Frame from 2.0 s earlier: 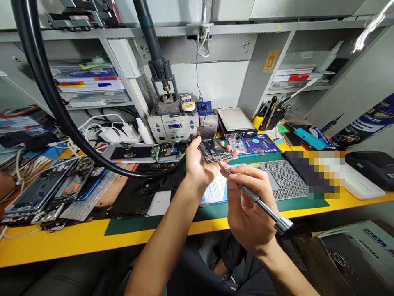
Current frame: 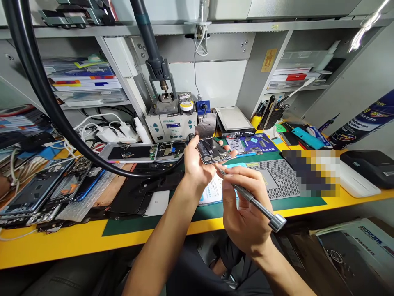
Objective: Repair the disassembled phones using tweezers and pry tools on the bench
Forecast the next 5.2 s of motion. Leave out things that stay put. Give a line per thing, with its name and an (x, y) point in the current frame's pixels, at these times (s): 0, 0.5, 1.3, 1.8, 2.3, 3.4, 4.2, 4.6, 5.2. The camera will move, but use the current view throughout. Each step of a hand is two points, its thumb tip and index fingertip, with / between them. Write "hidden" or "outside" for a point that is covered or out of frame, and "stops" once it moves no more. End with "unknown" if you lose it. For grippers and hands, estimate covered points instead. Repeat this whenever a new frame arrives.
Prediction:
silver precision screwdriver: (253, 200) (247, 203) (257, 210) (253, 203) (251, 203) (249, 204) (258, 223) (277, 147) hidden
right hand: (226, 186)/(224, 180) (225, 186)/(222, 182) (230, 191)/(230, 183) (228, 189)/(227, 182) (228, 188)/(226, 182) (226, 188)/(224, 183) (235, 199)/(232, 192) (270, 148)/(272, 150) (267, 126)/(269, 122)

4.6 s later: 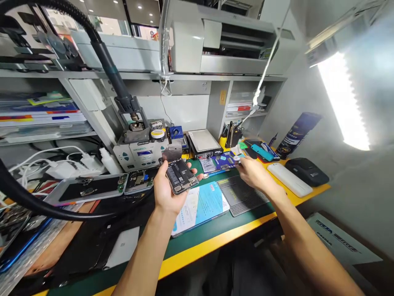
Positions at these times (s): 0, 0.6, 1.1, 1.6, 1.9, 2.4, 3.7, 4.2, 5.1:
opened smartphone with exposed internals: (181, 176) (184, 177) (185, 178) (187, 178) (189, 179) (191, 181) hidden (191, 182) (190, 177)
long metal tweezers: hidden hidden hidden (239, 160) (244, 170) (238, 238) (217, 234) (216, 239) (258, 224)
left hand: (169, 162)/(183, 161) (175, 163)/(187, 161) (177, 164)/(187, 163) (177, 163)/(189, 164) (180, 165)/(193, 166) (183, 169)/(193, 168) unknown
right hand: (234, 166)/(235, 167) (230, 147)/(232, 142) (231, 122)/(234, 120) (245, 144)/(250, 148) (236, 169)/(238, 172) (209, 215)/(204, 204) (195, 207)/(190, 202) (194, 210)/(188, 204) (236, 200)/(234, 195)

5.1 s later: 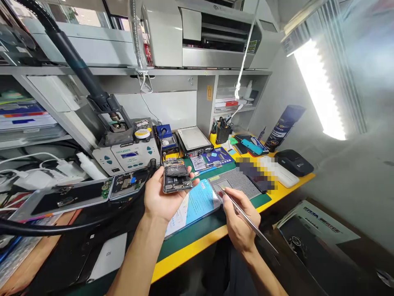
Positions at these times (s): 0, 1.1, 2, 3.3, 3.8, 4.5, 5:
long metal tweezers: (246, 219) (206, 228) (209, 225) (210, 227) (208, 230) (207, 228) (210, 227)
right hand: (225, 197)/(223, 191) (184, 202)/(178, 196) (186, 201)/(180, 198) (185, 204)/(179, 202) stops

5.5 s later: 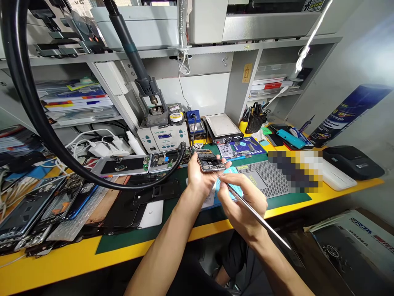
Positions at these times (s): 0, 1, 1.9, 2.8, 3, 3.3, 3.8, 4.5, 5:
long metal tweezers: (254, 211) (249, 214) (245, 217) (242, 224) (241, 222) (241, 219) (243, 217) (243, 220) (242, 223)
right hand: (225, 183)/(222, 182) (222, 187)/(219, 183) (219, 187)/(215, 184) (219, 195)/(211, 189) (218, 195)/(210, 190) (217, 194)/(208, 188) (218, 193)/(210, 188) (217, 194)/(209, 189) (217, 196)/(208, 190)

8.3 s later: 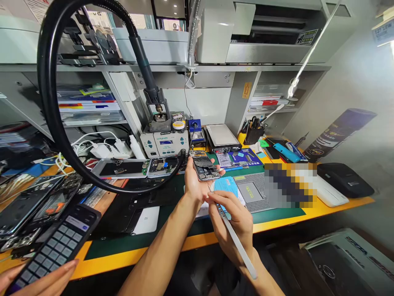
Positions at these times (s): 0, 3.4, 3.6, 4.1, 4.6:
long metal tweezers: (234, 235) (245, 233) (243, 230) (244, 229) (238, 221)
right hand: (213, 204)/(206, 197) (217, 206)/(215, 197) stops

